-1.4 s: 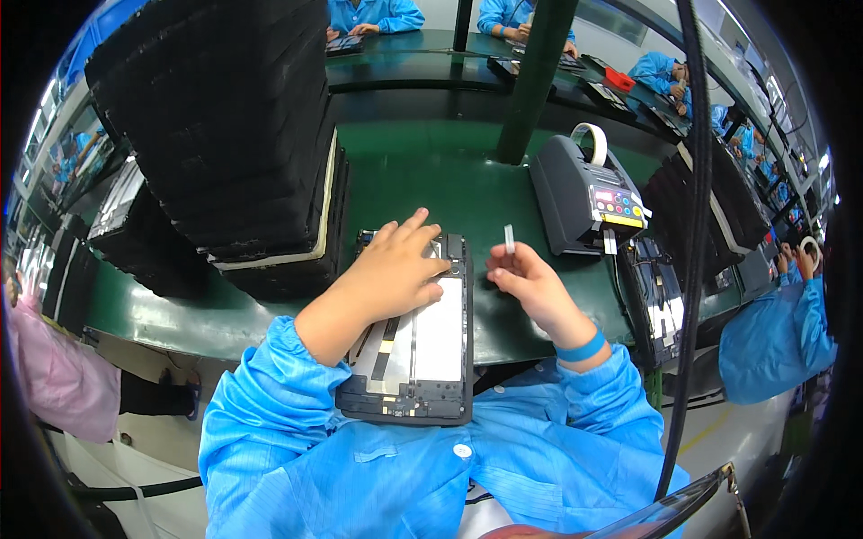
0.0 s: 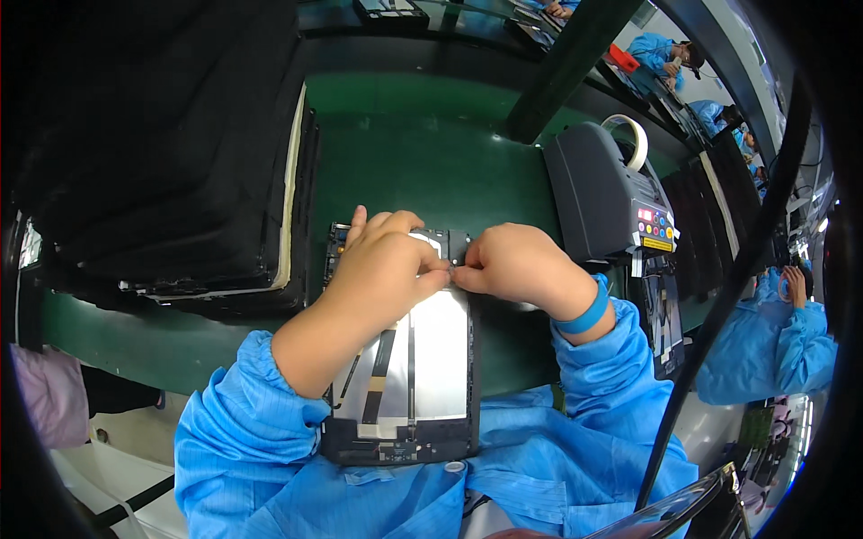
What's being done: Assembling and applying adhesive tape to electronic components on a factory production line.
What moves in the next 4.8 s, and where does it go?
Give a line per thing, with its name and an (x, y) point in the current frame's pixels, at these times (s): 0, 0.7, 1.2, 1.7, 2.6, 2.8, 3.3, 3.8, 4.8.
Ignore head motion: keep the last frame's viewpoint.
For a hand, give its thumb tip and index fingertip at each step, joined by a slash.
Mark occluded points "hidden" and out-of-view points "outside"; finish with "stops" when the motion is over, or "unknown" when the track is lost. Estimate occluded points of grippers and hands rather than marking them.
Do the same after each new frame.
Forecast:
open tablet assembly on black foam tray: (402, 348) (402, 349) (396, 347) (721, 361) hidden hidden hidden hidden hidden
tall stack of black foam trays: (175, 168) (175, 168) (175, 168) (175, 168) (175, 168) (175, 168) (175, 168) (220, 73) (156, 98)
left hand: (440, 275)/(433, 267) (438, 273)/(432, 268) (377, 470)/(327, 364) (516, 493)/(668, 366) unknown
right hand: (456, 281)/(479, 277) (460, 256)/(480, 245) (461, 419)/(481, 356) (686, 427)/(683, 291) (431, 480)/(339, 196) (427, 472)/(414, 449) (445, 359)/(427, 301) (327, 151)/(295, 158) (249, 163)/(234, 163)

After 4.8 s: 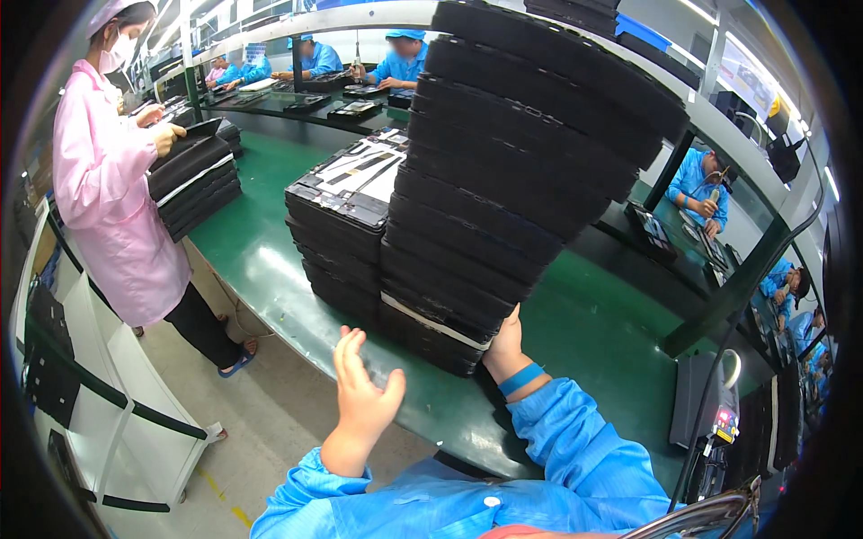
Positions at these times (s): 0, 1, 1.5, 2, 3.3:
open tablet assembly on black foam tray: (564, 47) (449, 57) (455, 64) hidden hidden
tall stack of black foam trays: (499, 209) (421, 190) (454, 199) stops
left hand: (392, 373)/(359, 333) (403, 376)/(388, 356) (415, 364)/(408, 344) (656, 487)/(670, 473) (767, 439)/(744, 418)
right hand: (514, 294)/(492, 282) (451, 256)/(457, 254) (501, 426)/(491, 403) (718, 501)/(720, 498) (776, 457)/(771, 449)

